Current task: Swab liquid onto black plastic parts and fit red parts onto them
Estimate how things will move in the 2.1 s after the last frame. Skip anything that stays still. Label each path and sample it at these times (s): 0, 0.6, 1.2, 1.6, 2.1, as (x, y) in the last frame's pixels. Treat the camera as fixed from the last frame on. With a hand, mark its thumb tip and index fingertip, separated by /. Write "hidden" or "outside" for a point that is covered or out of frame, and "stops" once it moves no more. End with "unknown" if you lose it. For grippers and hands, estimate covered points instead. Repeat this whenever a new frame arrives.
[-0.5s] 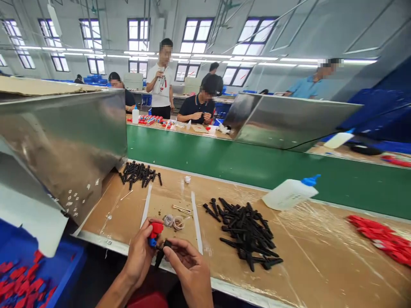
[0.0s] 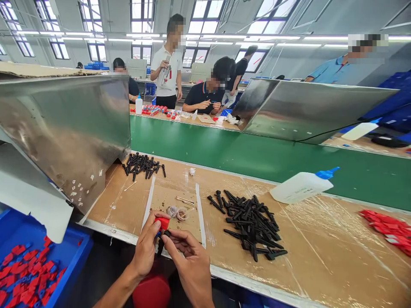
red and blue plastic part: (161, 224) (171, 239) (190, 253) stops
black plastic stem: (162, 242) (171, 252) (179, 261) (175, 261) (178, 257)
left hand: (158, 221)/(169, 218) (167, 242)/(168, 209) (177, 265)/(183, 236) (178, 267)/(181, 238) (178, 261)/(184, 243)
right hand: (164, 238)/(167, 234) (165, 256)/(165, 225) (182, 270)/(185, 236) (182, 270)/(181, 236) (179, 261)/(182, 237)

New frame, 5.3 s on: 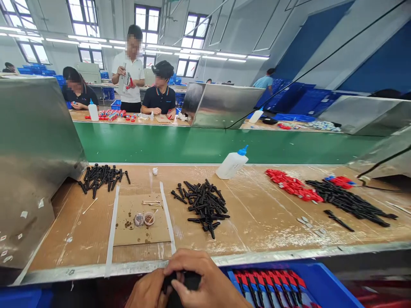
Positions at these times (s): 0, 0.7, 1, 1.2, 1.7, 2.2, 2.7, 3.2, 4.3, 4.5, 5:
black plastic stem: (180, 281) (134, 246) (134, 248) (134, 250) (132, 250) (132, 250) (132, 251) (131, 251) stops
cotton swab: (154, 215) (153, 217) (152, 218) (153, 218) (159, 218) (149, 235) (146, 239) (145, 238) (143, 239) (154, 227) (152, 216)
left hand: (166, 286)/(169, 272) (135, 244)/(142, 252) (132, 242)/(142, 251) (133, 243)/(141, 252) (131, 244)/(135, 258) (131, 244)/(135, 257) (131, 244)/(135, 258) (131, 244)/(135, 258) (131, 244)/(135, 257) (130, 244)/(134, 257) (126, 245)/(133, 257)
right hand: (176, 282)/(164, 274) (155, 215)/(153, 211) (150, 218)/(150, 217) (154, 219)/(154, 216) (161, 216)/(163, 214) (152, 234)/(153, 231) (149, 238)/(149, 235) (149, 239)/(148, 235) (147, 242)/(144, 239) (156, 228)/(157, 223) (153, 183)/(155, 180)

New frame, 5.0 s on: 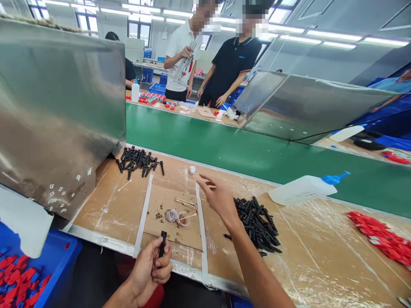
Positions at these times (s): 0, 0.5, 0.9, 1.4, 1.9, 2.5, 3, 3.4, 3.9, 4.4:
black plastic stem: (162, 244) (161, 252) (180, 277) (179, 293) (181, 289) (180, 294) outside (170, 280) (163, 271) (167, 274)
white tissue wad: (192, 169) (210, 184) (200, 283) (198, 293) (212, 289) (241, 304) outside (214, 183) (212, 188) (212, 188)
left hand: (161, 237)/(165, 251) (162, 246)/(165, 260) (181, 266)/(185, 289) (182, 280)/(181, 299) (180, 277)/(180, 303) (178, 285)/outside (176, 296)/outside (170, 270)/(173, 286) (163, 262)/(167, 275) (167, 261)/(171, 281)
right hand: (196, 182)/(197, 178) (205, 186)/(203, 183) (201, 283)/(191, 278) (193, 287)/(187, 284) (201, 277)/(199, 271) (220, 283)/(214, 279) (233, 277)/(227, 272) (210, 179)/(209, 179) (223, 189)/(220, 188) (179, 275)/(171, 260)

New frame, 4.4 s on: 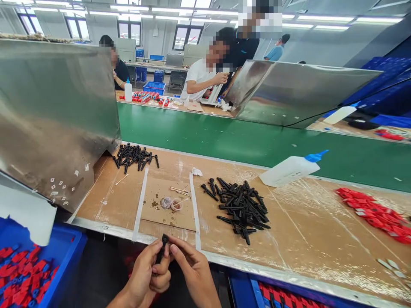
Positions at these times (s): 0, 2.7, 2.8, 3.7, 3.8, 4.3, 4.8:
black plastic stem: (161, 249) (164, 262) (162, 257) (168, 247) (167, 247) (163, 246) (157, 270)
red and blue plastic part: hidden hidden (78, 253) (156, 229) (157, 229) (158, 230) (166, 248)
right hand: (171, 248)/(165, 238) (166, 254)/(163, 249) (164, 250)/(160, 244) (167, 245)/(166, 239) (166, 245)/(165, 240) (164, 246)/(161, 242) (162, 271)/(160, 235)

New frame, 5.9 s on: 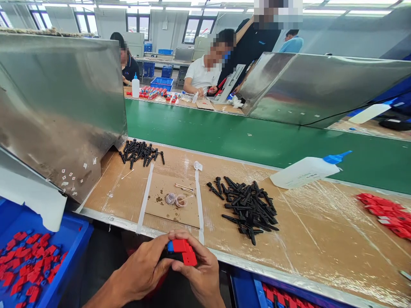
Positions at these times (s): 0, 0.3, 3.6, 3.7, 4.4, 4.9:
black plastic stem: hidden hidden (172, 229) (160, 228) (163, 220) (165, 219)
left hand: (170, 261)/(178, 235) (171, 255)/(178, 238) (170, 222)/(175, 223) (160, 216)/(168, 222) (163, 211)/(173, 224) (165, 212)/(171, 223)

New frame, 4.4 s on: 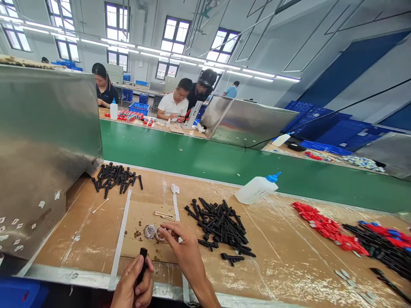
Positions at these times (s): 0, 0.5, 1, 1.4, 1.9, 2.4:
cotton swab: (164, 230) (166, 228) (169, 230) (167, 244) (157, 248) (156, 247)
right hand: (164, 228)/(160, 225) (168, 231)/(166, 227) (172, 231)/(171, 229) (172, 246)/(171, 243) (161, 248)/(159, 246) (161, 248)/(158, 246)

